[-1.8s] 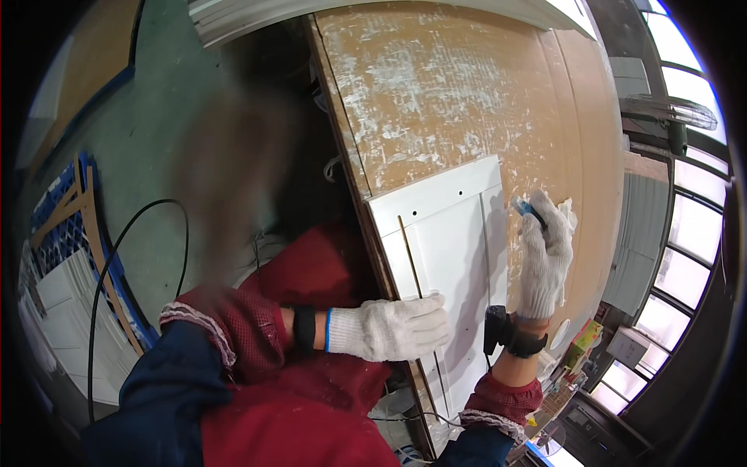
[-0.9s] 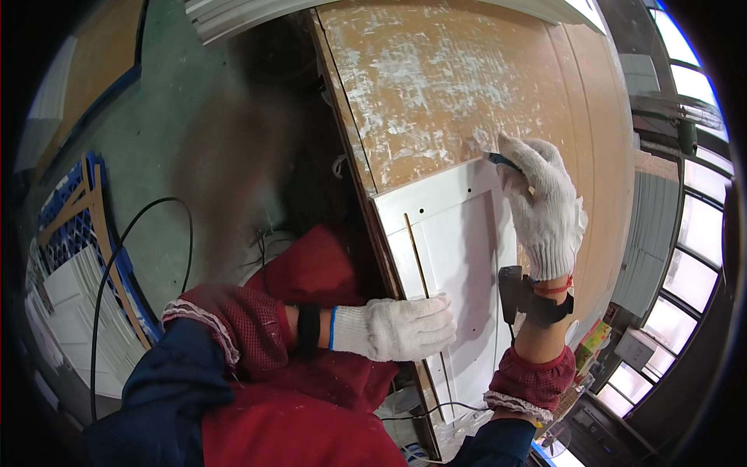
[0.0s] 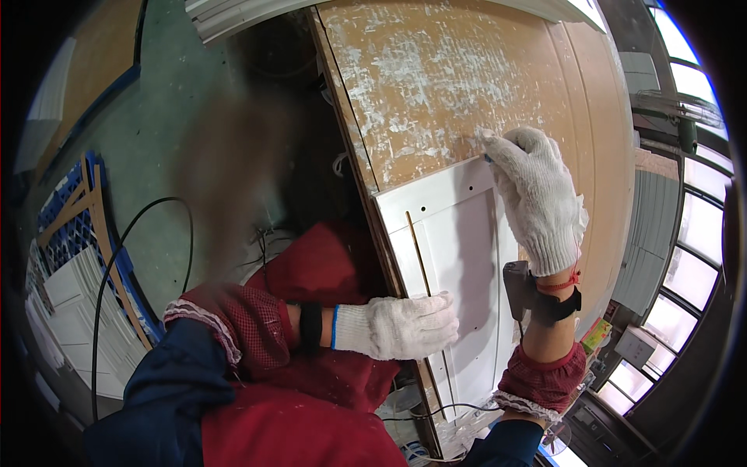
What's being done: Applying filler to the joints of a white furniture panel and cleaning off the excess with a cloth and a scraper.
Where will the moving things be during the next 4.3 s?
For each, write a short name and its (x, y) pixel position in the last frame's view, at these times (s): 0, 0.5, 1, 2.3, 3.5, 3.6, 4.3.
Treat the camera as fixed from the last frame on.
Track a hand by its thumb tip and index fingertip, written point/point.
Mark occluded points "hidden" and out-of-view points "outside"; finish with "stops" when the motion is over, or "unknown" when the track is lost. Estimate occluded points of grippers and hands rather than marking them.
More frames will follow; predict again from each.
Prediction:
small blue scraper: (489, 156) (525, 149) (521, 149) (537, 184) (514, 194) (513, 190) (423, 190)
right hand: (505, 162)/(491, 141) (530, 157)/(524, 136) (527, 155)/(523, 133) (537, 191)/(541, 169) (505, 199)/(507, 178) (506, 196)/(508, 176) (416, 202)/(421, 167)

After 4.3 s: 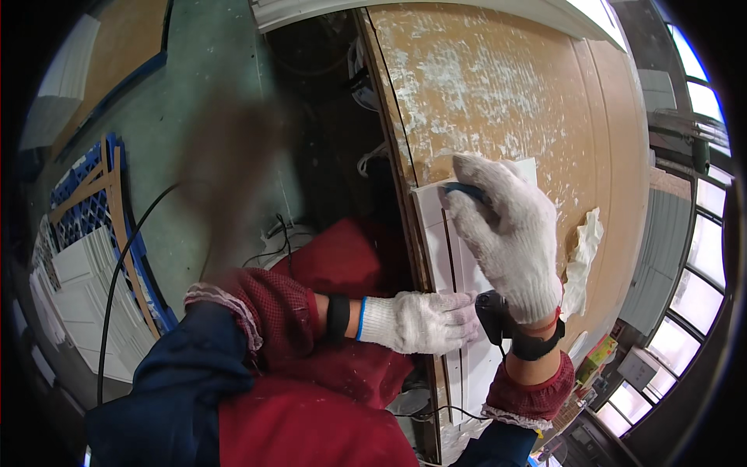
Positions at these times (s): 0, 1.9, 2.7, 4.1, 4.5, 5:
white cabinet door panel with gold strip: (488, 298) (488, 298) (488, 298) (488, 298) (475, 286) (471, 289)
small blue scraper: (460, 189) (485, 308) (462, 361) (483, 366) (557, 217) (549, 165)
left hand: (446, 332)/(469, 327) (429, 338)/(450, 332) (504, 170)/(518, 113) (479, 198)/(468, 187) (423, 364)/(464, 341) (445, 347)/(468, 339)
right hand: (453, 200)/(460, 168) (469, 314)/(484, 280) (459, 365)/(474, 348) (482, 370)/(490, 351) (556, 225)/(564, 204) (544, 169)/(548, 149)

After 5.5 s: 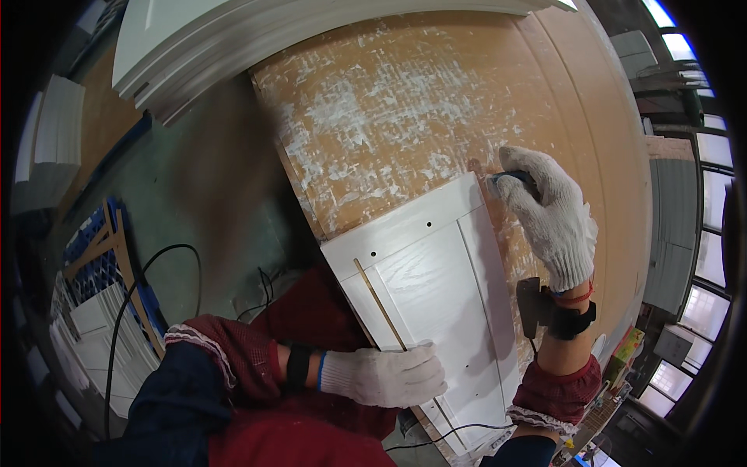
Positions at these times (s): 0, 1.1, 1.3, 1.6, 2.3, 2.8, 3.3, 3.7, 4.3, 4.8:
white cabinet door panel with gold strip: (441, 323) (441, 323) (441, 323) (441, 323) (441, 323) (441, 323) (441, 323) (441, 323) (441, 323) (460, 352)
small blue scraper: (507, 176) (473, 145) (491, 141) (454, 154) (554, 304) (514, 402) (492, 412) (486, 436) (411, 456) (438, 458)
left hand: (417, 388)/(439, 379) (418, 392)/(440, 379) (418, 393)/(442, 380) (415, 390)/(441, 380) (406, 273)/(441, 251) (411, 171)/(442, 166) (396, 175)/(423, 168) (332, 258)/(344, 258) (382, 430)/(395, 409) (403, 387)/(463, 399)
right hand: (500, 186)/(502, 162) (471, 151)/(473, 143) (478, 149)/(481, 141) (446, 161)/(444, 147) (554, 308)/(559, 284) (514, 408)/(524, 386) (494, 418)/(505, 397) (483, 437)/(495, 422) (415, 459)/(424, 454) (438, 458)/(446, 456)

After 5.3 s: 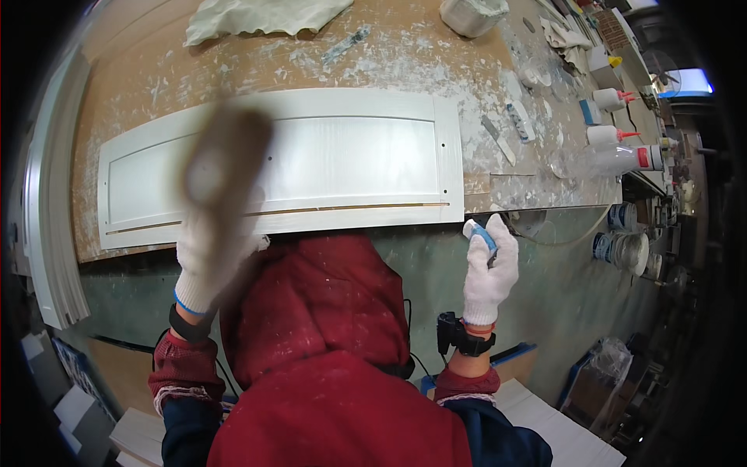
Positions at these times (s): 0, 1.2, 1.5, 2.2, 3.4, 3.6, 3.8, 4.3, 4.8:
white cabinet door panel with gold strip: (278, 161) (276, 163) (275, 163) (273, 168) (266, 179) (268, 179) (268, 178) (270, 177) (270, 190)
small blue scraper: (480, 236) (473, 233) (479, 233) (457, 247) (467, 270) (447, 276) (441, 276) (438, 273) (498, 225)
left hand: (254, 240)/(240, 183) (311, 242)/(318, 182) (312, 242)/(317, 181) (308, 225)/(313, 179) (297, 224)/(306, 199) (298, 223)/(306, 199) (297, 222)/(306, 196) (294, 226)/(304, 198) (282, 237)/(292, 219)
right hand: (474, 238)/(491, 218) (468, 234)/(484, 217) (476, 233)/(490, 215) (449, 253)/(465, 231) (461, 274)/(474, 252) (439, 277)/(454, 258) (428, 276)/(445, 259) (425, 271)/(440, 257) (492, 229)/(500, 208)

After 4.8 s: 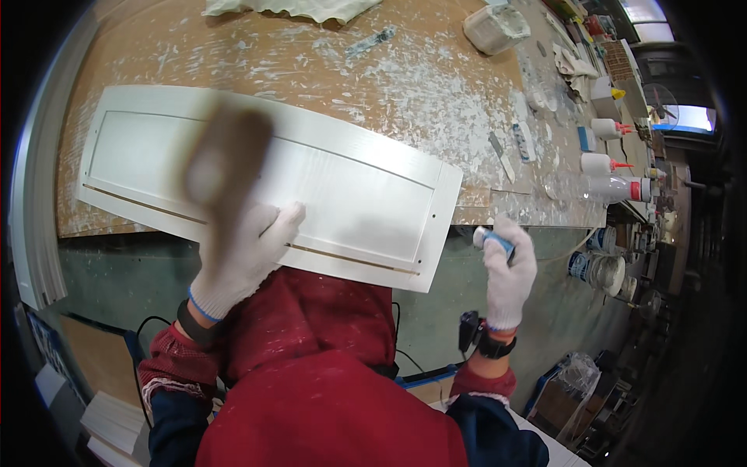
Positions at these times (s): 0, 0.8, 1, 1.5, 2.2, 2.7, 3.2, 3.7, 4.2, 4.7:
white cabinet door panel with gold strip: (271, 180) (268, 189) (267, 188) (265, 188) (265, 186) (263, 186) (257, 181) (248, 178) (226, 163) (222, 164)
small blue scraper: (493, 239) (477, 167) (466, 166) (473, 172) (464, 166) (476, 180) (472, 197) (478, 121) (476, 100) (476, 100)
off-white cloth rag: (292, 7) (292, 7) (292, 7) (292, 7) (292, 7) (292, 7) (292, 7) (292, 7) (292, 7) outside
left hand: (280, 230)/(294, 213) (265, 255)/(275, 218) (264, 250)/(277, 217) (266, 244)/(279, 217) (268, 242)/(282, 216) (269, 241)/(283, 217) (272, 241)/(290, 217) (268, 233)/(281, 211) (245, 215)/(251, 186) (245, 214)/(254, 189)
right hand: (487, 242)/(496, 223) (473, 172)/(466, 146) (462, 171)/(453, 146) (468, 177)/(458, 156) (463, 173)/(455, 156) (465, 183)/(465, 160) (463, 204)/(468, 183) (470, 131)/(479, 112) (497, 121)/(510, 90) (314, 5)/outside

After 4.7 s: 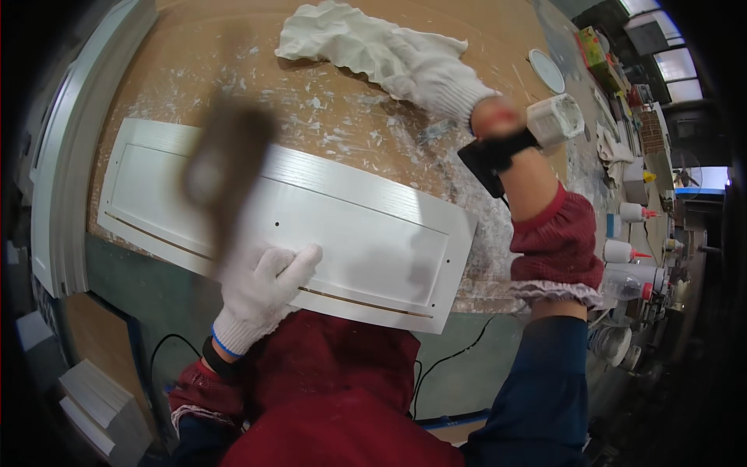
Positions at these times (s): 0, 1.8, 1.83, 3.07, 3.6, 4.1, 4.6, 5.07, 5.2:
white cabinet door panel with gold strip: (278, 223) (289, 232) (288, 232) (290, 237) (291, 237) (292, 234) (282, 228) stops
off-white cloth rag: (362, 44) (436, 277) (433, 282) (423, 302) (426, 288) (437, 256) (473, 259) (465, 281) (446, 281)
right hand: (389, 72)/(388, 36) (462, 240)/(457, 221) (462, 244)/(456, 224) (448, 268)/(451, 260) (452, 236)/(456, 232) (460, 203)/(463, 196) (500, 273)/(506, 244) (455, 273)/(462, 244) (449, 274)/(449, 247)

